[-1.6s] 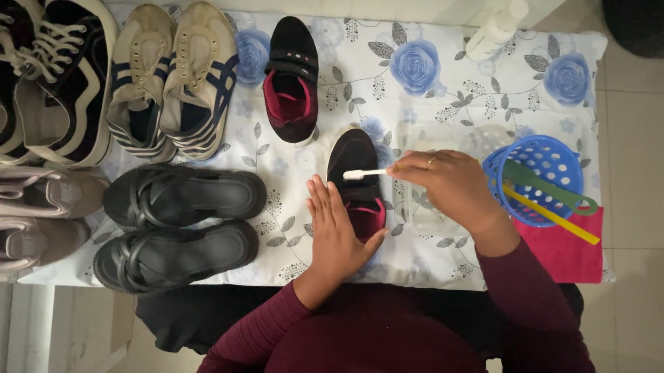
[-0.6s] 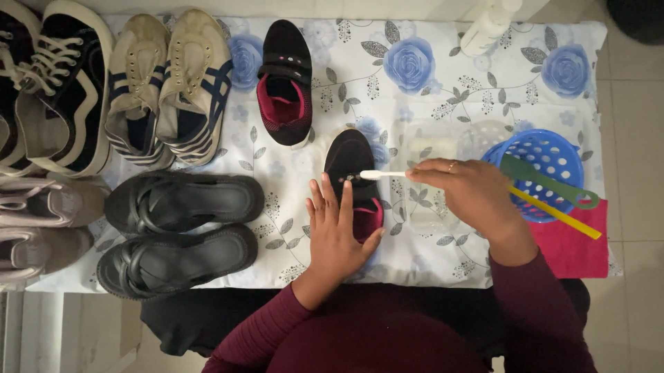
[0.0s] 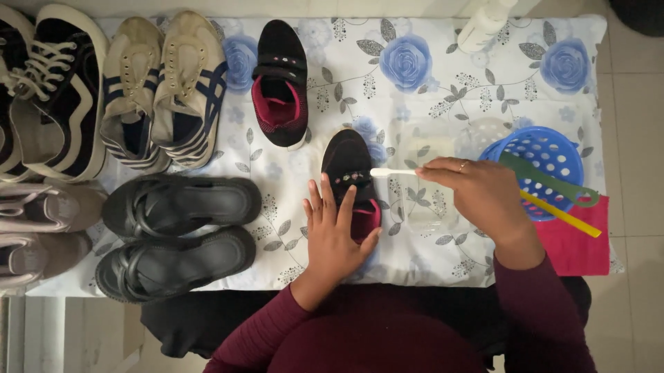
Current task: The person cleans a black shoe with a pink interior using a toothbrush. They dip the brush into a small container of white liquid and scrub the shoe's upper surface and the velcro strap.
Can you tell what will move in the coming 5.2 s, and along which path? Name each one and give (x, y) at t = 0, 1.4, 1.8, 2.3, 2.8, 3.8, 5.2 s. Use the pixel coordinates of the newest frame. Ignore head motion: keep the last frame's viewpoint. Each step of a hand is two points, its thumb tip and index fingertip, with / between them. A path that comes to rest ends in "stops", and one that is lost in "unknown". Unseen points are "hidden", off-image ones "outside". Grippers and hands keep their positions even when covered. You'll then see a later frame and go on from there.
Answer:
white and yellow toothbrush: (405, 172) (376, 177) (370, 174) (358, 180) (355, 181) (372, 177) (396, 177)
right hand: (460, 172)/(424, 175) (430, 177)/(392, 180) (421, 175)/(392, 177) (404, 175)/(373, 180) (398, 179)/(369, 180) (419, 175)/(389, 178) (446, 181)/(416, 182)

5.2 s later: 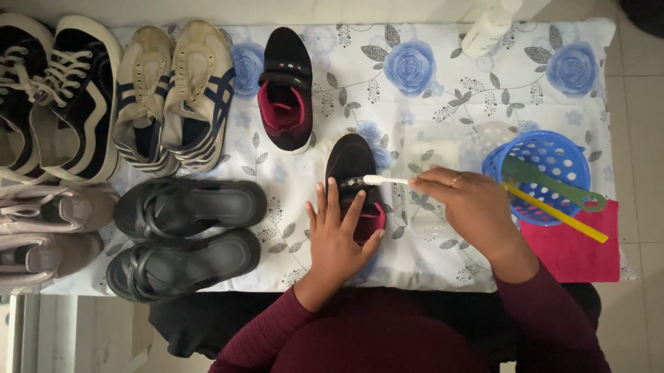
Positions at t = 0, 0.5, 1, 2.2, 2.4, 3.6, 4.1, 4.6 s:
white and yellow toothbrush: (398, 181) (408, 179) (396, 179) (366, 186) (365, 183) (388, 182) (392, 183) (397, 184)
right hand: (449, 185)/(419, 186) (457, 185)/(427, 181) (444, 185)/(412, 183) (407, 186)/(384, 185) (405, 184)/(381, 185) (430, 188)/(407, 185) (438, 190)/(412, 187) (442, 194)/(420, 188)

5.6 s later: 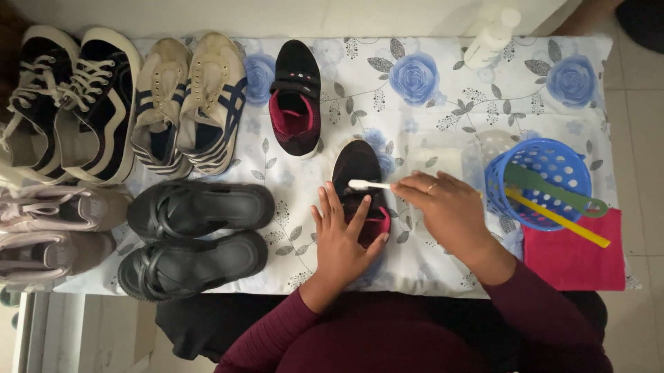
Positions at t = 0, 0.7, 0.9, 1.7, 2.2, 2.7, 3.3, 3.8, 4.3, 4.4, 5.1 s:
white and yellow toothbrush: (382, 185) (365, 191) (371, 186) (406, 186) (411, 188) (404, 186) (377, 187) (365, 186) (369, 197) stops
left hand: (387, 236)/(368, 197) (386, 235)/(367, 198) (386, 236)/(368, 197) (387, 236)/(366, 196) (387, 237)/(366, 197) (386, 237)/(342, 190) (387, 237)/(327, 193) (388, 239)/(321, 196) stops
right hand: (422, 195)/(398, 189) (402, 198)/(380, 190) (408, 195)/(385, 188) (447, 199)/(425, 192) (453, 202)/(430, 193) (449, 201)/(423, 191) (413, 196)/(394, 190) (399, 196)/(382, 187) (406, 202)/(385, 196) (403, 204)/(382, 200) (404, 199)/(385, 197)

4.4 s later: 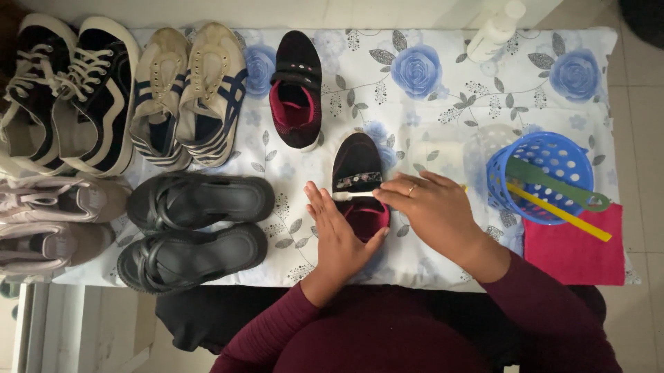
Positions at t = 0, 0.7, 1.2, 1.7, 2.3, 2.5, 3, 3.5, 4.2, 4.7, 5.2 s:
white and yellow toothbrush: (366, 194) (370, 191) (368, 195) (374, 189) (386, 193) (395, 189) (375, 192) (355, 189) (356, 192) (358, 189) (358, 195)
right hand: (404, 197)/(383, 193) (405, 192)/(386, 189) (410, 197)/(384, 195) (421, 190)/(388, 189) (437, 197)/(408, 196) (449, 196)/(419, 190) (421, 195)/(394, 196) (380, 187)/(367, 186) (380, 192)/(369, 189) (389, 188)/(371, 187) (393, 193)/(371, 194)

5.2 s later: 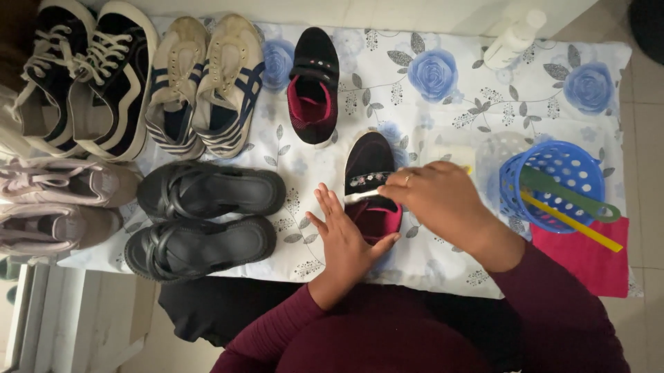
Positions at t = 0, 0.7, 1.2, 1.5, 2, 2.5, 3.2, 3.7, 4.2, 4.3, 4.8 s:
white and yellow toothbrush: (372, 193) (395, 187) (408, 195) (408, 193) (413, 189) (412, 195) (427, 195) (428, 199) (431, 197) (430, 199) (427, 194)
left hand: (399, 239)/(328, 194) (398, 240)/(332, 192) (397, 238)/(338, 191) (396, 236)/(340, 190) (397, 238)/(340, 191) (397, 237)/(340, 190) (395, 236)/(341, 190) (398, 234)/(361, 189) (398, 233)/(358, 189) stops
right hand: (408, 193)/(386, 193) (446, 187)/(415, 186) (462, 201)/(427, 197) (460, 199)/(426, 195) (472, 199)/(432, 194) (469, 202)/(429, 198) (486, 208)/(447, 200) (482, 211)/(443, 204) (485, 212)/(446, 202) (484, 214)/(442, 204) (479, 212)/(439, 197)

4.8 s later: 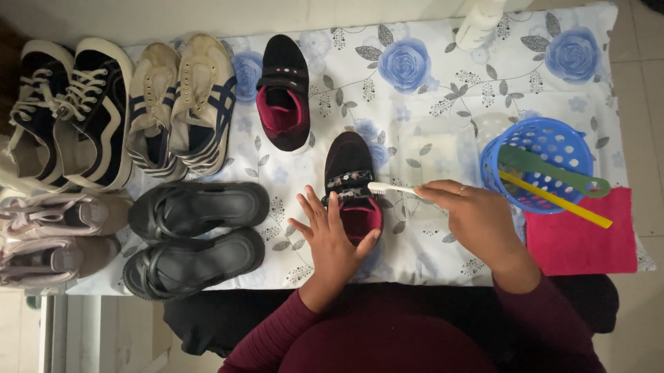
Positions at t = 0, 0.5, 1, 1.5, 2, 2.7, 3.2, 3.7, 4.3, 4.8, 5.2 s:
white and yellow toothbrush: (404, 190) (401, 193) (392, 195) (400, 193) (407, 198) (382, 194) (359, 200) (345, 196) (361, 188) (392, 190) (402, 196)
left hand: (381, 232)/(332, 191) (380, 232)/(328, 192) (381, 234)/(316, 199) (381, 234)/(319, 197) (382, 233)/(321, 196) (380, 234)/(321, 197) (380, 233)/(319, 201) (380, 234)/(317, 202) (379, 234)/(326, 201) (379, 234)/(333, 198) (381, 233)/(338, 193)
right hand: (458, 203)/(415, 192) (457, 206)/(416, 197) (446, 206)/(408, 199) (455, 206)/(416, 199) (465, 213)/(420, 203) (436, 205)/(399, 198) (406, 203)/(378, 201) (376, 197)/(359, 195) (406, 191)/(385, 184) (447, 199)/(409, 193) (455, 207)/(418, 200)

